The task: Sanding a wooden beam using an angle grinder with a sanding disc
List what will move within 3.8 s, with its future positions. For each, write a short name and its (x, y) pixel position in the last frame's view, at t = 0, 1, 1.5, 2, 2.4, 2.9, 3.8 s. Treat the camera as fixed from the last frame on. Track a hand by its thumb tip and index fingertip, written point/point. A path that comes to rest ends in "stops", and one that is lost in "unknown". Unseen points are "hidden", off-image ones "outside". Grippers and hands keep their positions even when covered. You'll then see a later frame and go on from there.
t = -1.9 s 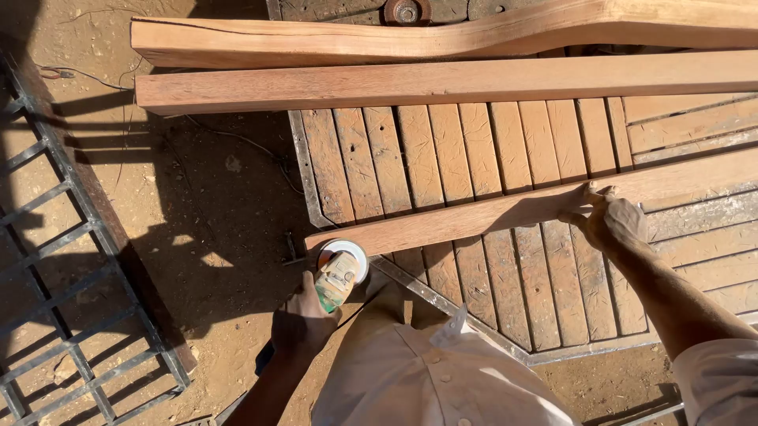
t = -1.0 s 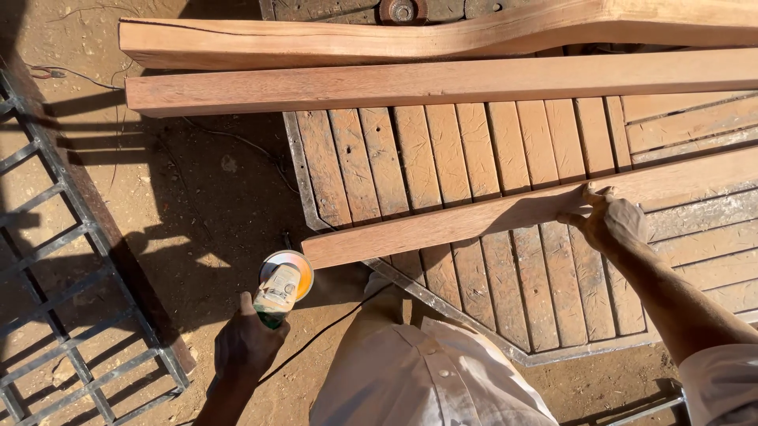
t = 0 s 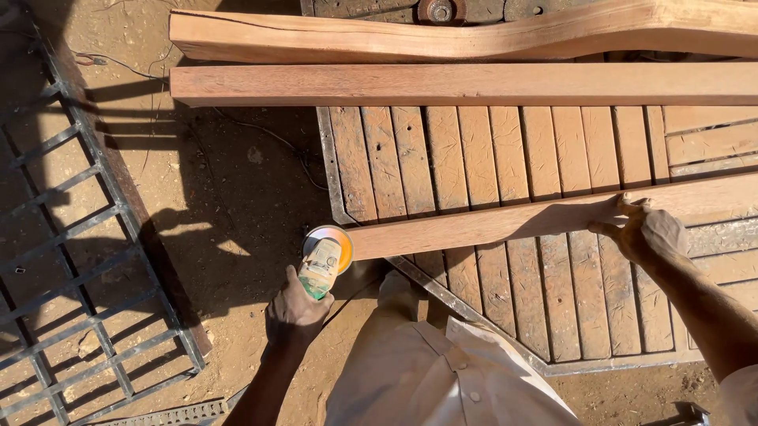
green angle grinder with sanding disc: (314, 284) (488, 265) (588, 278) (498, 278) (595, 262) (591, 260) (646, 274)
left hand: (329, 297)/(291, 270) (460, 265)/(463, 264) (393, 268)/(379, 230) (363, 263)/(352, 222) (392, 259)/(385, 216) (393, 259)/(376, 214) (393, 258)/(378, 213)
right hand: (587, 225)/(616, 205) (472, 267)/(454, 251) (543, 264)/(557, 276) (473, 285)/(498, 287) (563, 252)/(577, 270) (559, 254)/(573, 269) (615, 261)/(621, 280)

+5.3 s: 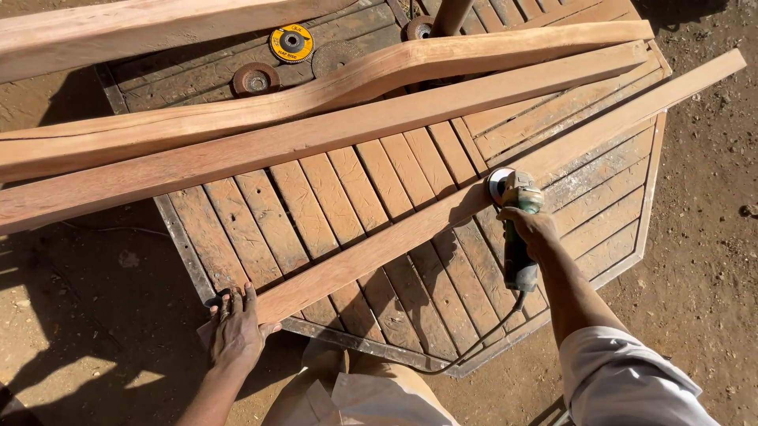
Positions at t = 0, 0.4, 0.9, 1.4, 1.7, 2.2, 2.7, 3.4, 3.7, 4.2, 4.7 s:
green angle grinder with sanding disc: (522, 218) (404, 285) (534, 213) (506, 233) (507, 233) (538, 219) (391, 313) (329, 332) (431, 274) (328, 324) (425, 257)
long straight wooden beam: (488, 191) (488, 191) (488, 191) (488, 191) (488, 191) (488, 191) (488, 191) (488, 191) (488, 191) (479, 193) (472, 191)
left hand: (278, 326)/(247, 284) (269, 329)/(244, 285) (276, 330)/(245, 284) (274, 330)/(243, 286) (275, 329)/(244, 285) (275, 330)/(243, 286) (276, 330)/(246, 287) (225, 358)/(203, 310) (225, 359)/(204, 310) (225, 352)/(209, 309) (223, 355)/(213, 313)
right hand: (499, 217)/(510, 220) (393, 311)/(400, 294) (512, 218)/(529, 222) (484, 242)/(499, 249) (485, 246)/(500, 245) (516, 226)/(526, 229) (383, 338)/(399, 316) (314, 361)/(329, 336) (409, 284)/(424, 288) (323, 344)/(337, 323) (402, 266)/(419, 268)

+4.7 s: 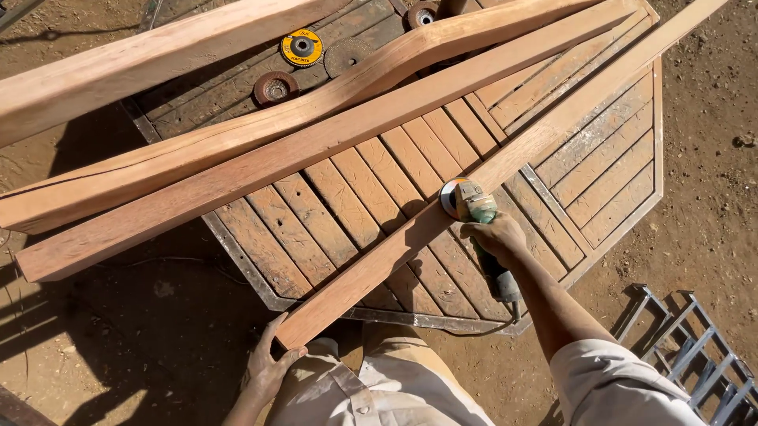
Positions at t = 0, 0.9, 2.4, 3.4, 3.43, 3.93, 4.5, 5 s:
green angle grinder with sanding disc: (483, 222) (347, 374) (303, 404) (410, 324) (420, 314) (365, 372) (402, 329) (473, 357)
long straight wooden beam: (512, 156) (469, 193) (457, 200) (457, 202) (457, 200) (467, 189) (490, 177) (450, 209)
left hand: (306, 348)/(286, 312) (292, 322)/(297, 325) (258, 309)/(292, 331) (256, 305)/(293, 337) (257, 306)/(293, 337) (249, 315)/(290, 339) (298, 344)/(281, 328) (237, 375)/(220, 355)
right hand: (464, 235)/(478, 234) (323, 395)/(345, 378) outside/(309, 400) (382, 331)/(410, 336) (390, 324)/(416, 328) (355, 400)/(365, 368) (381, 346)/(397, 331) (445, 365)/(462, 365)

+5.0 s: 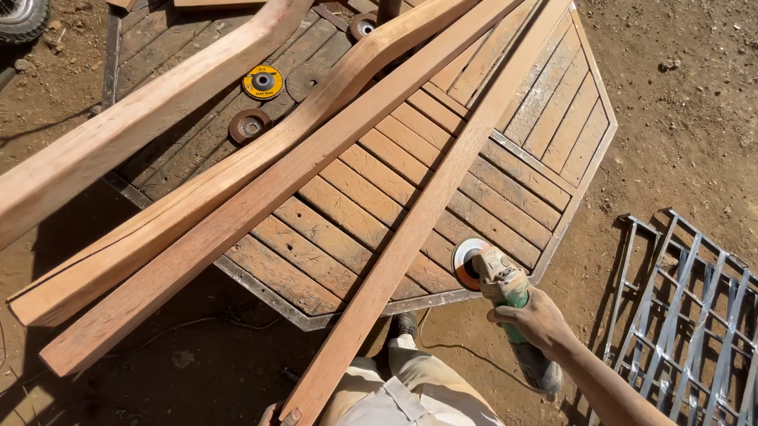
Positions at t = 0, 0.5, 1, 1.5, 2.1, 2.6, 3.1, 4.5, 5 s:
green angle grinder with sanding disc: (514, 301) (483, 327) (418, 320) (494, 191) (429, 269) (465, 248) (488, 217) (411, 320) (471, 225)
long straight wooden beam: (444, 185) (423, 222) (416, 238) (417, 231) (422, 222) (410, 239) (405, 248) (393, 265) (395, 264)
left hand: (299, 399)/(274, 390) outside/(237, 413) (359, 350)/(333, 320) (358, 363)/(327, 328) (360, 363)/(328, 330) (355, 373)/(319, 338) (336, 394)/(311, 371) (308, 375)/(307, 370) (341, 390)/(312, 368)
right hand: (492, 316)/(507, 311) (460, 342)/(472, 333) (407, 342)/(412, 316) (473, 201)/(484, 202) (429, 287)/(428, 271) (459, 266)/(462, 258) (473, 230)/(482, 230) (413, 340)/(418, 317) (467, 245)/(471, 236)

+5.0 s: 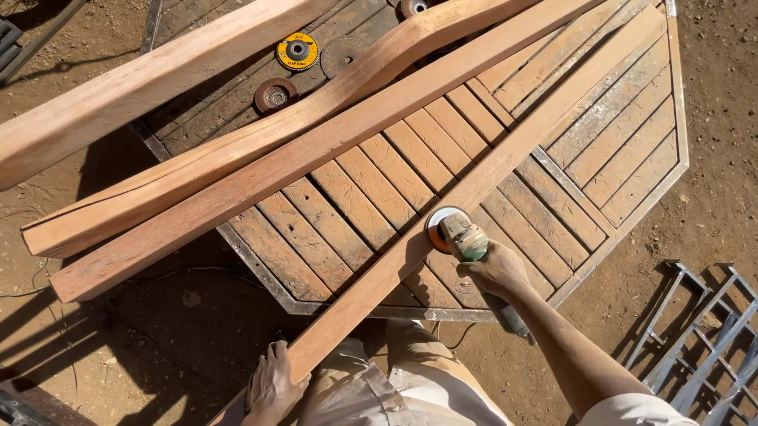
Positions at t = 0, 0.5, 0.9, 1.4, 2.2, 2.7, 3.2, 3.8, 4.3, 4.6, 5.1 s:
green angle grinder with sanding disc: (474, 252) (481, 245) (539, 196) (535, 216) (540, 297) (480, 261) (629, 146) (574, 195) (483, 270) (499, 253) (479, 284)
long straight wooden beam: (393, 266) (396, 263) (405, 256) (402, 260) (371, 290) (391, 272) (410, 258) (404, 262) (395, 269) stops
left hand: (310, 377)/(287, 350) (320, 367)/(293, 336) (390, 297)/(369, 256) (388, 301)/(371, 267) (368, 322)/(350, 288) (377, 307)/(362, 265) (381, 302)/(361, 266) (380, 308)/(367, 280) (379, 310)/(357, 269) (325, 350)/(302, 317) (322, 349)/(304, 321)
right hand: (462, 272)/(471, 263) (472, 269)/(468, 252) (521, 211)/(529, 208) (517, 231)/(526, 229) (513, 302)/(524, 300) (475, 280)/(489, 265) (601, 153)/(613, 155) (551, 206)/(561, 208) (481, 288)/(483, 261) (485, 268)/(494, 253) (472, 306)/(475, 278)

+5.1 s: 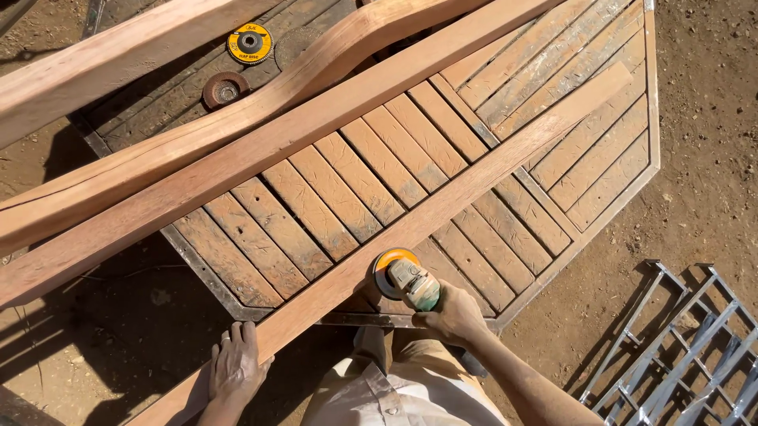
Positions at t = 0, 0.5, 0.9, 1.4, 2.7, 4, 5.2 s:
green angle grinder with sanding disc: (425, 296) (526, 212) (390, 294) (558, 174) (592, 155) (567, 169) (661, 91)
long straight wooden beam: (349, 275) (349, 275) (349, 275) (349, 275) (387, 250) (431, 221) (465, 194)
left hand: (270, 359)/(251, 330) (275, 358)/(254, 329) (271, 359)/(250, 328) (337, 319)/(297, 273) (429, 245)/(400, 201) (451, 226)/(426, 188) (473, 210)/(450, 175)
right hand: (415, 321)/(423, 288) (499, 219)/(512, 220) (385, 322)/(393, 297) (532, 183)/(544, 180) (569, 169)/(580, 169) (562, 184)/(559, 177) (633, 99)/(645, 97)

